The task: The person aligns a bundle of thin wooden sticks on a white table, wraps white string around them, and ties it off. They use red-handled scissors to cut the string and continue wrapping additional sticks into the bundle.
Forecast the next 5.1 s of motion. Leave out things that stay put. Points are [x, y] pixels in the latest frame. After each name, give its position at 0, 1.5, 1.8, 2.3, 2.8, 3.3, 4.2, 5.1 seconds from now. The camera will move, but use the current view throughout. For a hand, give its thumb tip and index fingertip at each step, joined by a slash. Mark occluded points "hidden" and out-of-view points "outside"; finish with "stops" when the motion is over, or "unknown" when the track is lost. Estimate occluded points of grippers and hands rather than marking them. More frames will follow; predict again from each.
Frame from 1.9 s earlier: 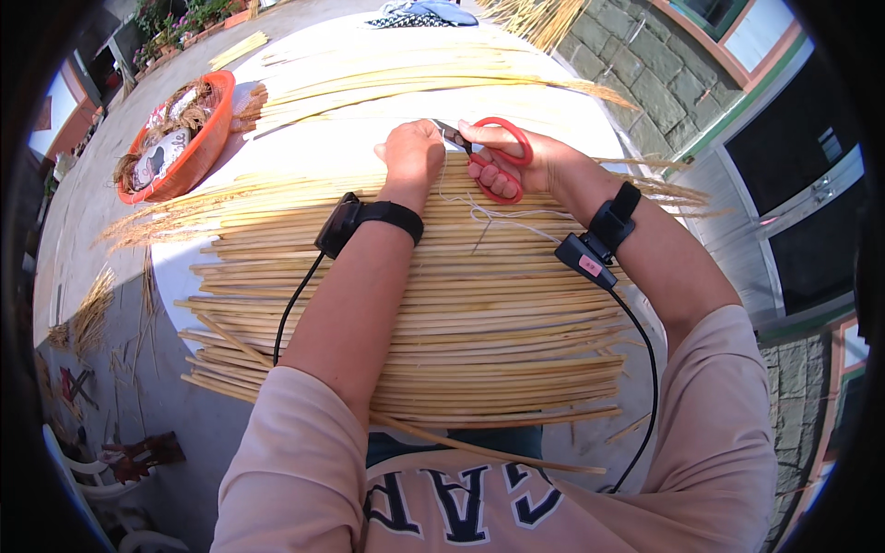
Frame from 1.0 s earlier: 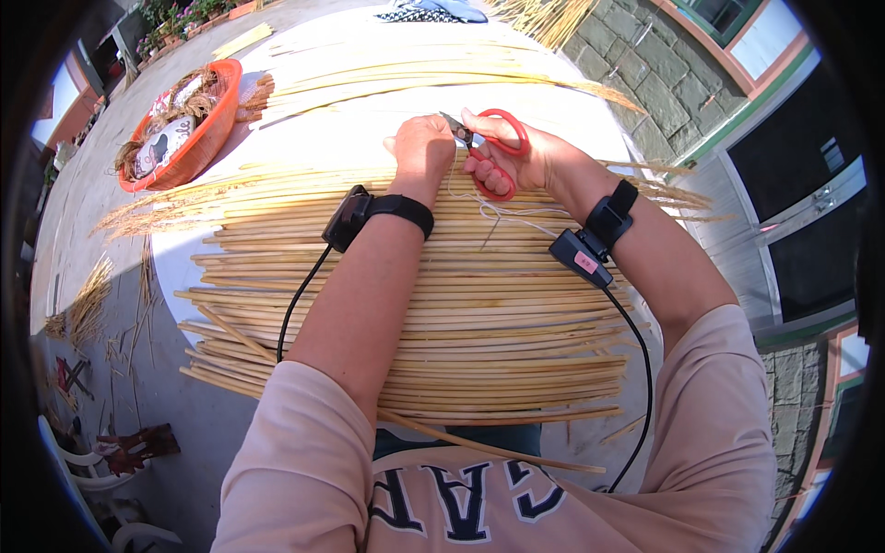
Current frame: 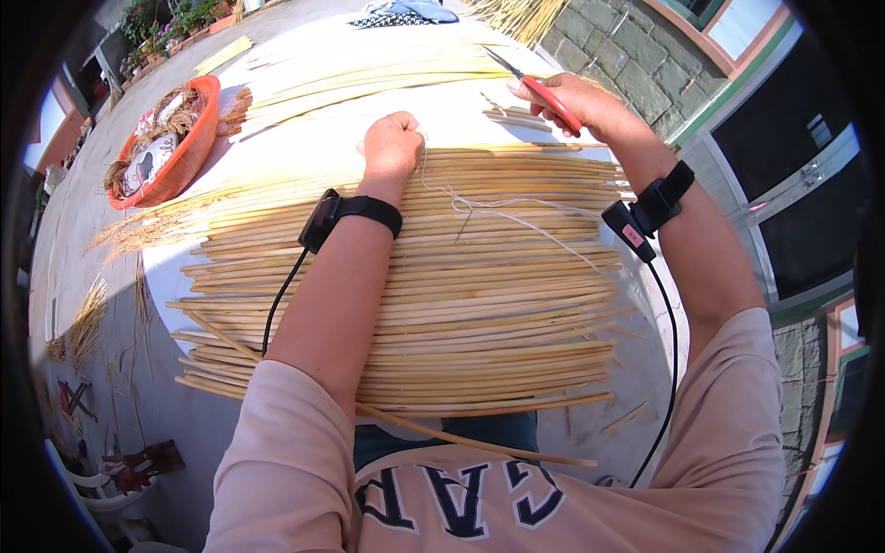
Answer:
white string: [498, 209] [449, 179] [633, 264] [691, 274] [698, 310] hidden hidden hidden
metal sewing needle: [463, 225] hidden hidden [810, 314] hidden hidden hidden hidden
mat of thin wooden sticks: [415, 279] [415, 279] [415, 279] [415, 279] [441, 281] [442, 284] [407, 288] [404, 274]
left hand: [415, 134]/[416, 138] [404, 87]/[404, 94] [446, 53]/[444, 60] [500, 209]/[487, 190] [488, 283]/[474, 211] [490, 292]/[467, 219] [444, 244]/[422, 184] [422, 185]/[376, 139]
right hand: [513, 84]/[540, 114] [475, 189]/[481, 184] [792, 126]/[789, 105] [802, 312]/[798, 306] [805, 398]/[803, 395] [764, 462]/[762, 460] [504, 413]/[504, 411] [511, 410]/[511, 406]

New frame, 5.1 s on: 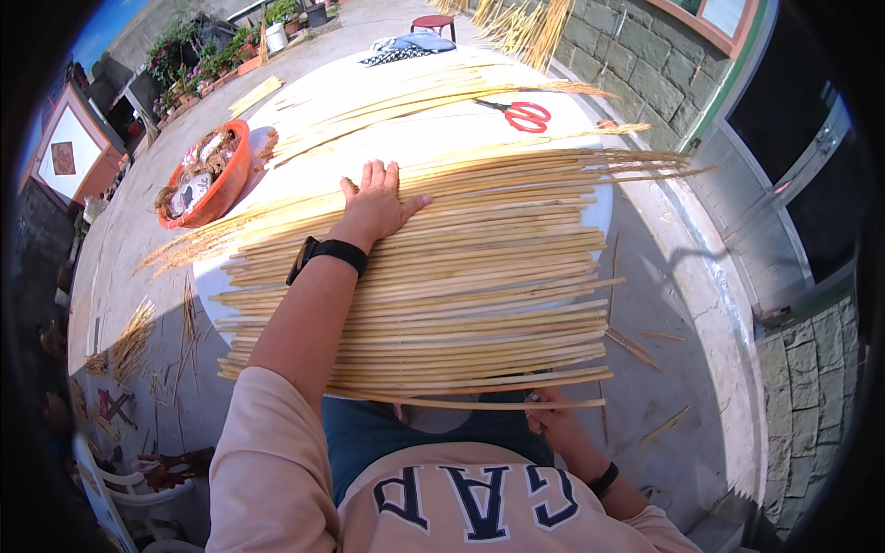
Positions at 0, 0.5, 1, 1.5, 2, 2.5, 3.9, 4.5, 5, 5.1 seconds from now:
white string: hidden hidden hidden hidden hidden hidden [521, 413] [505, 434] [495, 447] [490, 446]
right hand: [527, 408]/[527, 404] [541, 406]/[533, 384] [549, 385]/[541, 368] [546, 394]/[534, 377] [541, 393]/[530, 378] [545, 387]/[536, 365] [821, 260]/[814, 260] [763, 301]/[761, 302] [692, 373]/[690, 375] [677, 384]/[676, 385]

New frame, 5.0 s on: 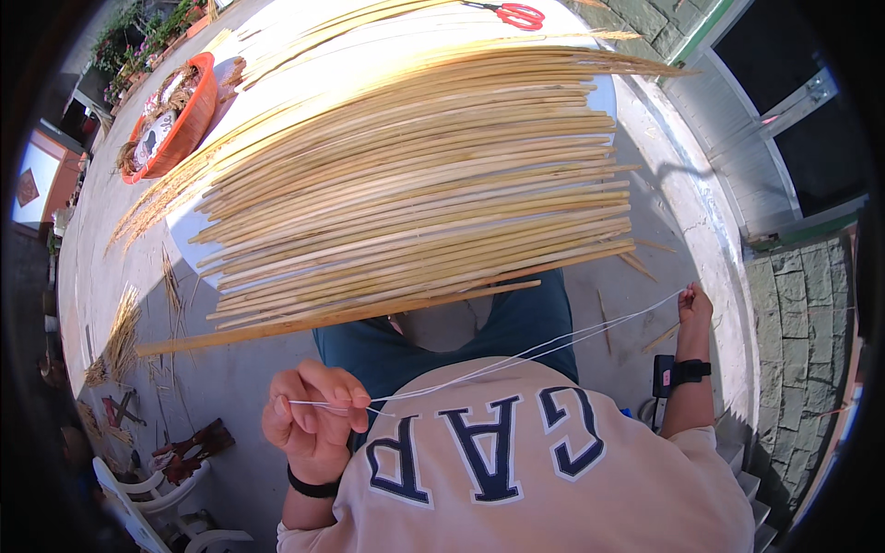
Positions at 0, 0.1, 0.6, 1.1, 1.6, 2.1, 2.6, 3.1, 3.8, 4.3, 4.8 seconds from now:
white string: [519, 357] [511, 357] [529, 359] [501, 361] [476, 349] [477, 351] [459, 359] [447, 376] [468, 366] [461, 361] [462, 370]
left hand: [269, 396]/[313, 419] [285, 380]/[320, 401] [361, 374]/[358, 336] [289, 372]/[274, 340] [320, 388]/[309, 369] [416, 380]/[408, 370] [432, 396]/[426, 382] [435, 389]/[428, 373] [459, 373]/[456, 371] [443, 358]/[440, 359] [448, 379]/[446, 378]
right hand: [694, 281]/[692, 282] [679, 292]/[678, 293] [685, 304]/[682, 306] [696, 291]/[690, 294] [646, 271]/[646, 275] [543, 348]/[539, 340] [496, 396]/[465, 365] [463, 371]/[462, 369] [479, 364]/[480, 365] [478, 377]/[491, 370] [477, 367]/[486, 356]

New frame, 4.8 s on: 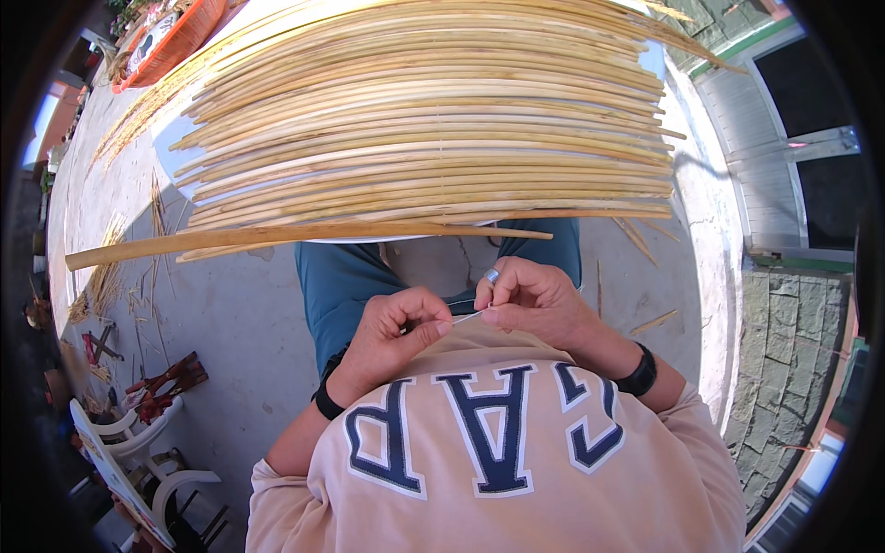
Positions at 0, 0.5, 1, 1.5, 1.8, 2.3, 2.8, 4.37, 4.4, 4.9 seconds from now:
white string: [466, 318] [457, 315] [468, 299] [479, 299] [479, 309] stops
left hand: [448, 327]/[445, 326] [423, 327]/[420, 328] [438, 321]/[448, 292] [470, 313]/[469, 314] [471, 314]/[470, 316] [472, 316]/[472, 313] [463, 308]/[458, 307] [469, 322]/[465, 323] [468, 321]/[464, 323] [450, 326]/[444, 330]
right hand: [484, 317]/[496, 306] [501, 306]/[499, 304] [503, 310]/[505, 308] [503, 308]/[502, 297] [494, 322]/[488, 305] [493, 307]/[494, 316] [487, 326]/[489, 332] [497, 322]/[518, 312] [498, 320]/[517, 313] [517, 315]/[519, 314]

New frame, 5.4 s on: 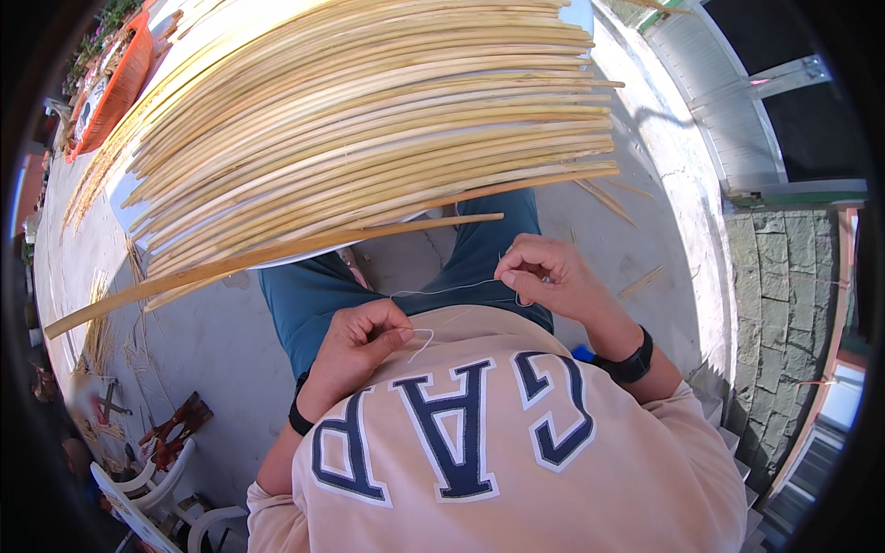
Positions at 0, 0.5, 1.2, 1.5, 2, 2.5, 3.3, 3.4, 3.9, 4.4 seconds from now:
white string: [445, 290] [443, 290] [473, 282] [582, 251] [678, 240] hidden hidden hidden hidden [529, 290]
mat of thin wooden sticks: [359, 118] [359, 118] [359, 118] [359, 118] [359, 118] [337, 127] [331, 99] [332, 91] [341, 81] [336, 76]
left hand: [405, 335]/[403, 339] [342, 319]/[342, 323] [314, 329]/[311, 311] [341, 361]/[349, 300] [346, 313]/[380, 257] [366, 287]/[366, 258] [302, 241]/[311, 169] [307, 227]/[315, 150] [309, 176]/[303, 124] [346, 158]/[328, 99]
right hand: [515, 273]/[517, 272] [539, 273]/[540, 269] [674, 213]/[672, 218] [804, 259]/[798, 258] [731, 275]/[730, 280] [411, 280]/[410, 271] [365, 223]/[357, 206] [365, 225]/[358, 205] [381, 198]/[373, 179] [449, 121]/[456, 115]

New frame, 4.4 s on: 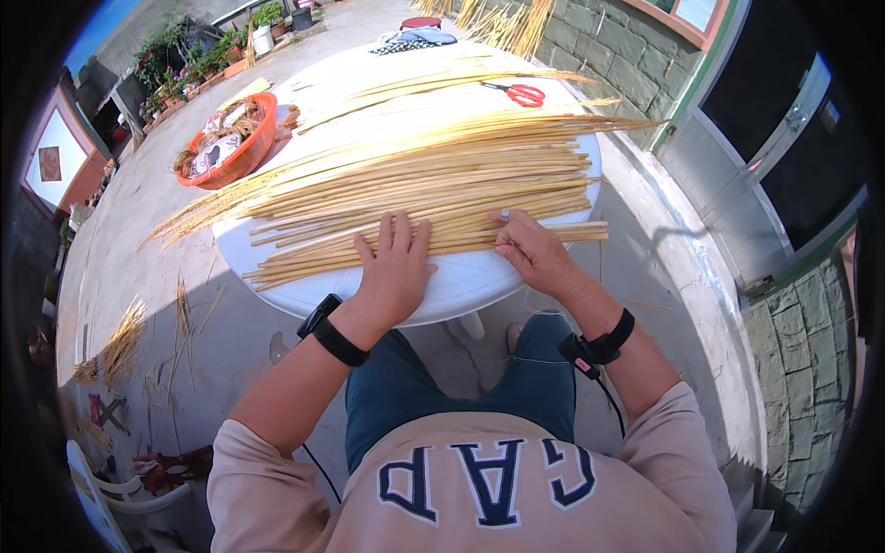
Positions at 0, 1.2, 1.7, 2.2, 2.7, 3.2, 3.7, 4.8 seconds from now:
white string: [553, 362] hidden [453, 352] [409, 349] [497, 337] [526, 336] [545, 338] [511, 340]
metal sewing needle: hidden hidden [422, 312] [390, 306] [486, 286] [510, 271] [501, 269] [391, 298]
mat of thin wooden sticks: [422, 205] [422, 210] [408, 220] [403, 223] [417, 214] [438, 207] [442, 201] [413, 218]
left hand: [428, 266]/[420, 221] [407, 287]/[386, 238] [367, 294]/[364, 275] [355, 294]/[349, 276] [429, 293]/[427, 269] [483, 271]/[484, 248] [475, 274]/[477, 249] [371, 288]/[367, 271]

